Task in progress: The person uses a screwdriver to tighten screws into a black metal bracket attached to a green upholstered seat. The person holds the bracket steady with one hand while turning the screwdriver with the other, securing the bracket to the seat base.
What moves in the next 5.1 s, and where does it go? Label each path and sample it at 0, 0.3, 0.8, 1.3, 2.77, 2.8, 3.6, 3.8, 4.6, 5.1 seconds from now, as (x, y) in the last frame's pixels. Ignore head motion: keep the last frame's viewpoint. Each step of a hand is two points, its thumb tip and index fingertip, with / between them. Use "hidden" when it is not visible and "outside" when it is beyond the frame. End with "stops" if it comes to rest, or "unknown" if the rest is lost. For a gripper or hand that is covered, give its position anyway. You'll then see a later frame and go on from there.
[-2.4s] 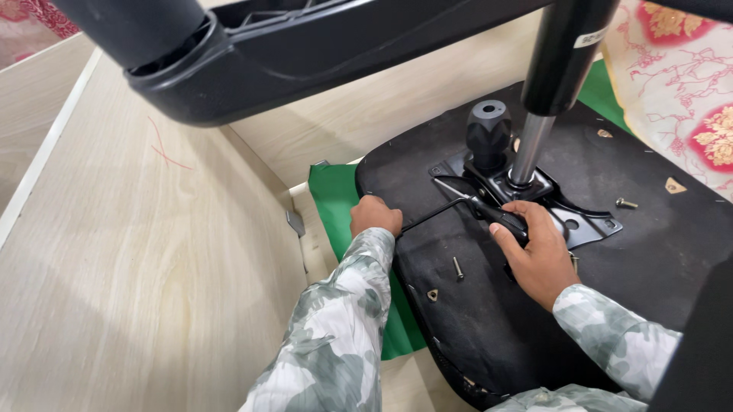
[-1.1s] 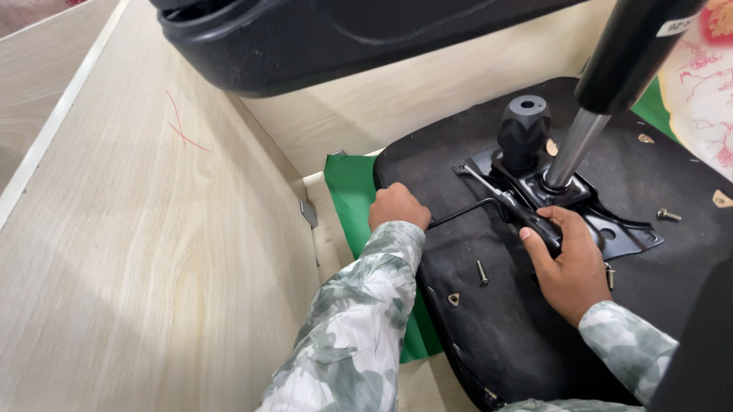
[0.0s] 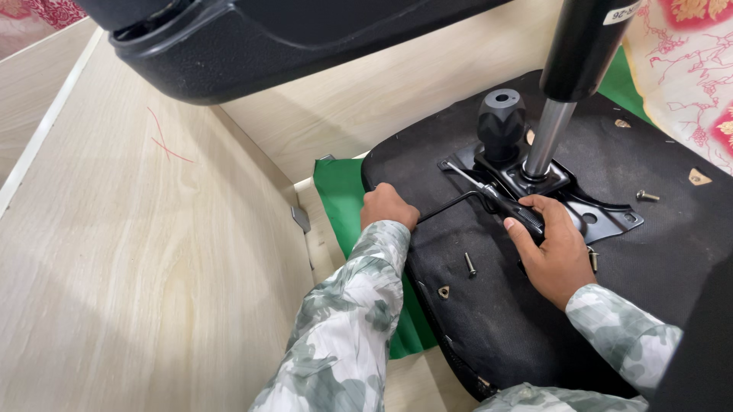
left hand: (407, 211)/(395, 206) (406, 208)/(396, 202) (408, 211)/(396, 208) (403, 209)/(393, 204) (437, 210)/(408, 201) (437, 210)/(409, 200) (415, 202)/(402, 197) (413, 200)/(401, 197) (401, 211)/(395, 200) (419, 213)/(406, 205)

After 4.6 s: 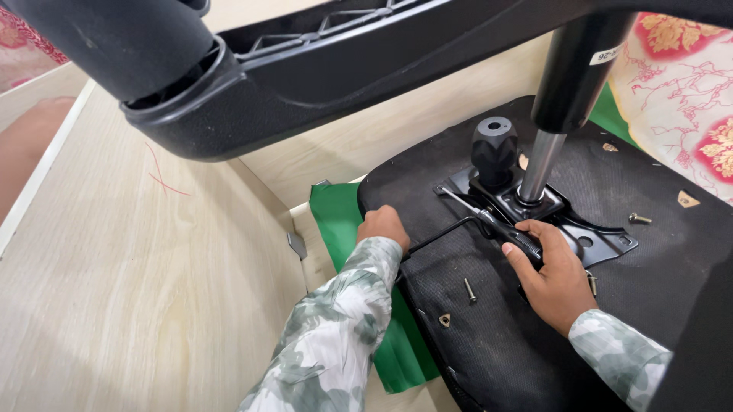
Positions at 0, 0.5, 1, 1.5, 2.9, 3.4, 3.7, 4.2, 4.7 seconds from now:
left hand: (397, 234)/(392, 224) (415, 237)/(402, 229) (405, 235)/(394, 227) stops

